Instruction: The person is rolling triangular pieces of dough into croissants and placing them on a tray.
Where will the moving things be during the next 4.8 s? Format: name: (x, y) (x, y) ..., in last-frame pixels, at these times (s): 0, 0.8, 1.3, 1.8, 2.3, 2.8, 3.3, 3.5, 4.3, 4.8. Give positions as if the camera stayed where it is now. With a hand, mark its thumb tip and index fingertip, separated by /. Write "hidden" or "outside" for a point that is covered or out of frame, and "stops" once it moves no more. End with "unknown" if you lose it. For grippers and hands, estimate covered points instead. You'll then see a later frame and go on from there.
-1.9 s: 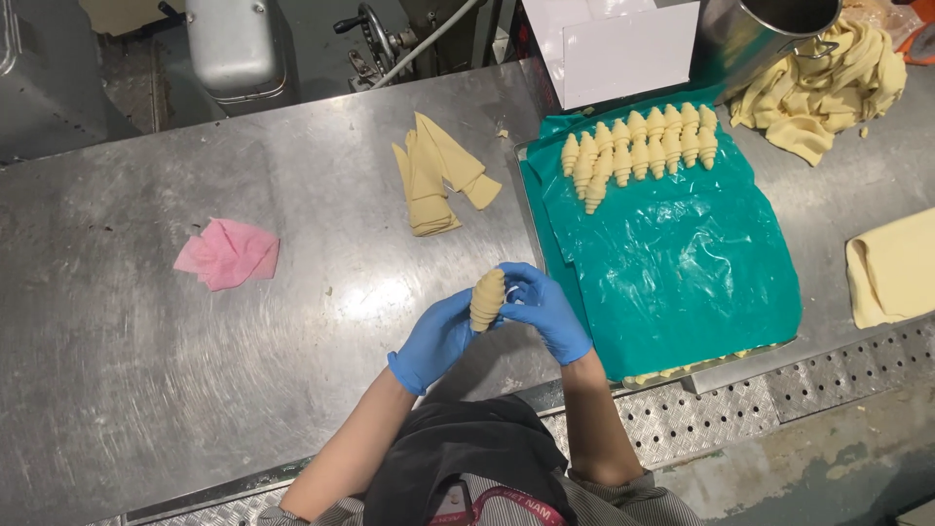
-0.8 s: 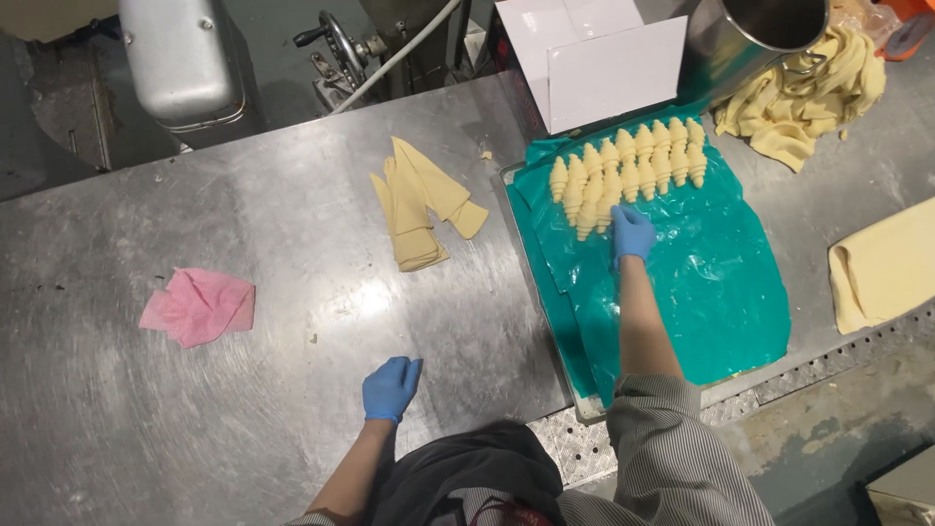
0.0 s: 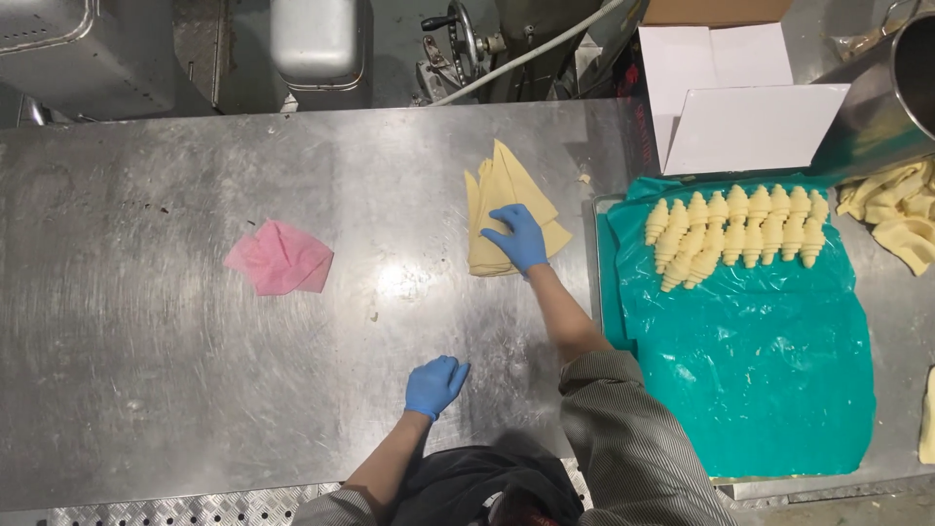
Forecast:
croissant dough piece: (524, 190) (522, 193) (503, 249) (468, 408) (460, 412) (448, 384) (447, 372) (447, 371) (447, 381) (449, 385)
left hand: (467, 365)/(452, 376) (468, 365)/(454, 373) (446, 336)/(471, 354) (474, 430)/(479, 417) (469, 434)/(471, 429) (465, 437)/(462, 442) (470, 433)/(467, 437) (471, 429)/(470, 432) (454, 453)/(432, 453) (460, 438)/(457, 433)
right hand: (484, 236)/(493, 215) (541, 183)/(541, 181) (491, 278)/(495, 264) (481, 399)/(462, 410) (452, 400)/(443, 399) (430, 301)/(425, 304) (420, 263)/(417, 266) (415, 261)/(413, 257) (477, 405)/(474, 389) (471, 436)/(472, 426)

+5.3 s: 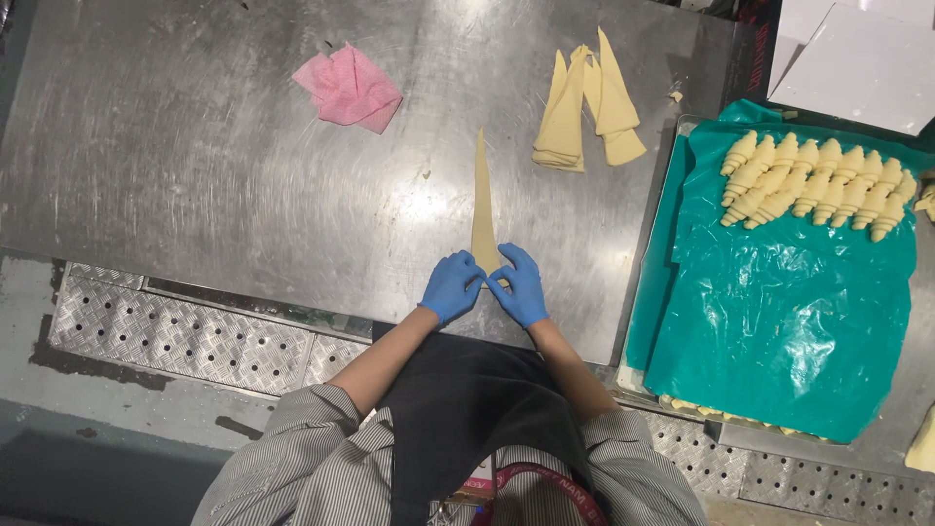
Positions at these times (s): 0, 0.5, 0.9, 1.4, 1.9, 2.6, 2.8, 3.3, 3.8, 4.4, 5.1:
croissant dough piece: (484, 238) (482, 239) (483, 245) (481, 228) (477, 218) (478, 222) (478, 192) (496, 212) (501, 243) (513, 255) (553, 288)
left hand: (479, 281)/(482, 278) (482, 313)/(485, 274) (480, 325)/(490, 292) (485, 291)/(483, 254) (491, 269)/(492, 234) (485, 271)/(490, 244) (482, 234)/(485, 204) (504, 212)/(503, 202) (498, 242)/(511, 224) (503, 263)/(522, 237) (547, 298)/(570, 282)
right hand: (490, 281)/(495, 276) (493, 303)/(489, 274) (501, 305)/(497, 279) (489, 279)/(488, 248) (516, 260)/(522, 233) (507, 239)/(506, 208) (512, 231)/(514, 203) (515, 217)/(505, 208) (529, 251)/(531, 251) (535, 270)/(538, 260) (573, 315)/(590, 302)

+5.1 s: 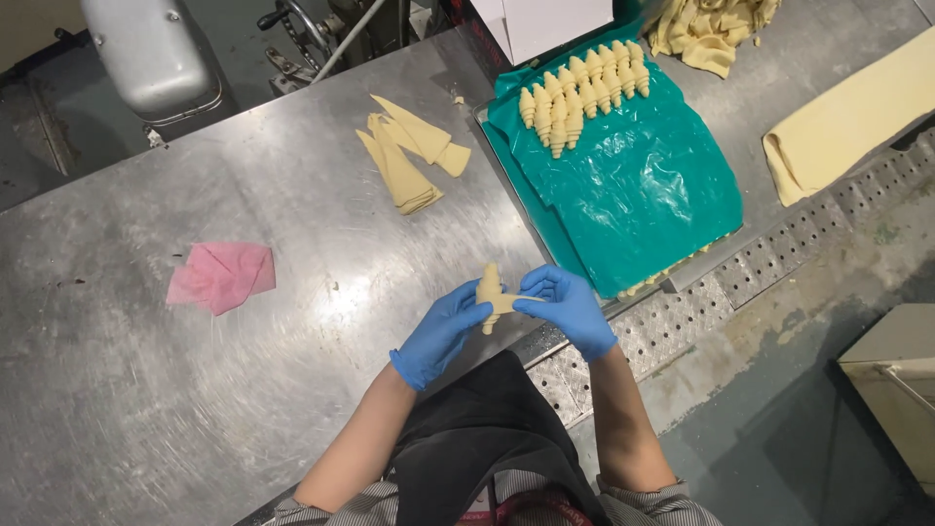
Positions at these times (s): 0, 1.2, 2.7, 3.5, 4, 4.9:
croissant dough piece: (492, 298) (610, 182) (593, 131) stops
croissant dough piece: (419, 133) (419, 133) (419, 133) (404, 134) (404, 127) (442, 231)
left hand: (488, 308)/(497, 284) (627, 181)/(610, 171) (444, 275)/(451, 286) (416, 296)/(413, 311) (416, 290)/(415, 305) (380, 278)/(405, 270)
right hand: (517, 305)/(521, 286) (636, 182)/(626, 174) (559, 154)/(559, 143) (398, 135)/(411, 127) (400, 128)/(406, 121) (436, 206)/(434, 202)

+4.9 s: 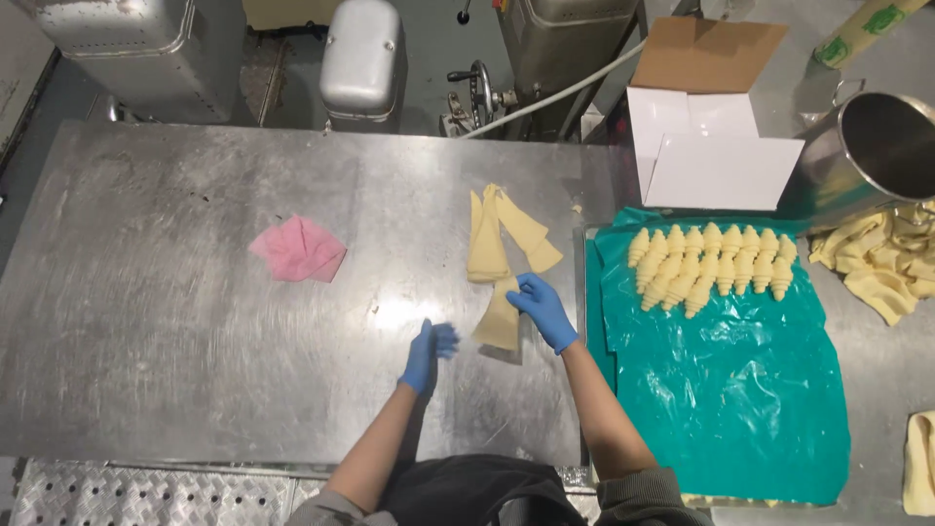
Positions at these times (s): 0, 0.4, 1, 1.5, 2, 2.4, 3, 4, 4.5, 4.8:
croissant dough piece: (501, 316) (463, 376) (444, 399) (434, 358) (433, 351) (431, 353) (434, 362) (434, 367) (431, 359) (432, 371)
left hand: (427, 320)/(452, 326) (464, 383)/(473, 371) (461, 409)/(462, 399) (459, 407)/(462, 410) (463, 417)/(462, 421) (463, 419)/(462, 421) (457, 409)/(459, 415) (442, 410)/(439, 404) (443, 398)/(434, 387) (438, 445)/(439, 419)
right hand: (509, 291)/(510, 286) (482, 345)/(465, 367) (435, 380)/(427, 383) (419, 303)/(416, 308) (417, 266)/(414, 268) (408, 265)/(408, 252) (457, 370)/(452, 357) (456, 409)/(457, 401) (447, 395)/(451, 383) (466, 427)/(458, 399)

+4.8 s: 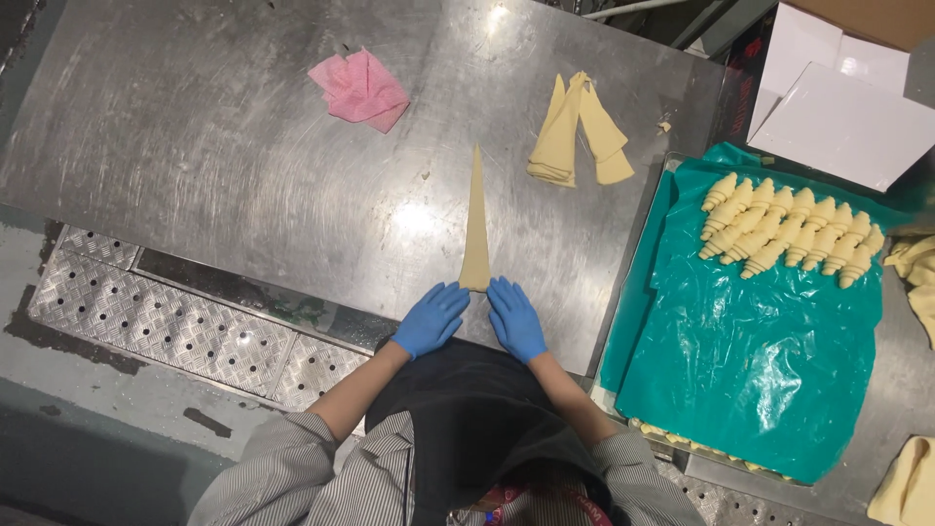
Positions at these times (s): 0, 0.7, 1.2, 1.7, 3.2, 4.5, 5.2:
croissant dough piece: (475, 248) (476, 242) (475, 240) (477, 222) (510, 266) (543, 277) (556, 279)
left hand: (460, 321)/(467, 298) (468, 322)/(477, 283) (480, 308)/(484, 274) (484, 242)/(481, 211) (518, 268)/(528, 253) (570, 314)/(578, 282) (582, 316)/(587, 289)
right hand: (490, 312)/(489, 285) (480, 311)/(479, 279) (492, 273)/(484, 242) (505, 265)/(506, 236) (548, 278)/(550, 288) (590, 309)/(589, 307) (609, 314)/(600, 302)

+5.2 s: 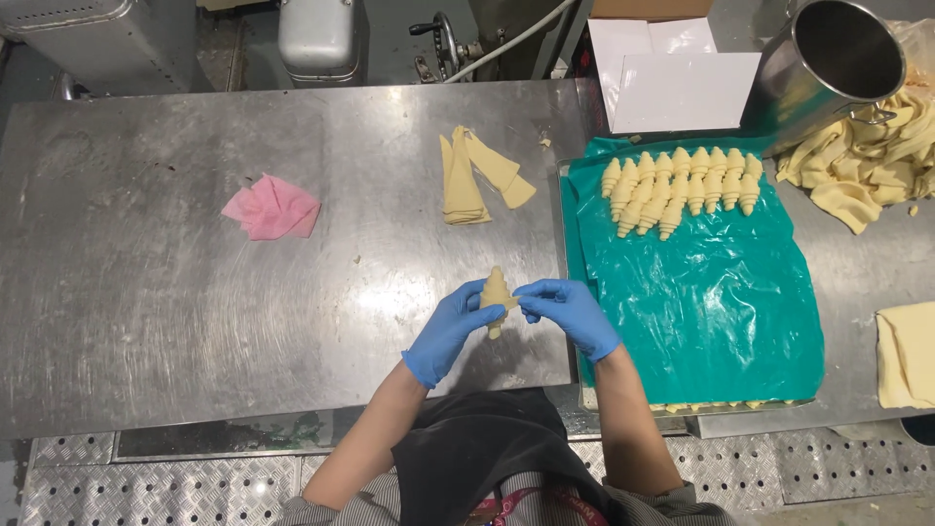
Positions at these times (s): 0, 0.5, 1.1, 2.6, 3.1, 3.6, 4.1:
croissant dough piece: (497, 300) (508, 291) (556, 290) (668, 233) stops
croissant dough piece: (492, 164) (492, 164) (492, 164) (492, 164) (492, 164) (492, 164) (472, 164)
left hand: (498, 310)/(500, 289) (505, 291)/(513, 278) (558, 269)/(577, 291) (127, 410)/(158, 412) (161, 418)/(178, 442) (417, 308)/(401, 285) (426, 310)/(406, 285)
right hand: (525, 302)/(517, 296) (533, 292)/(529, 287) (590, 290)/(576, 270) (532, 395)/(518, 384) (542, 420)/(531, 418) (507, 204)/(509, 198) (484, 177)/(493, 170)

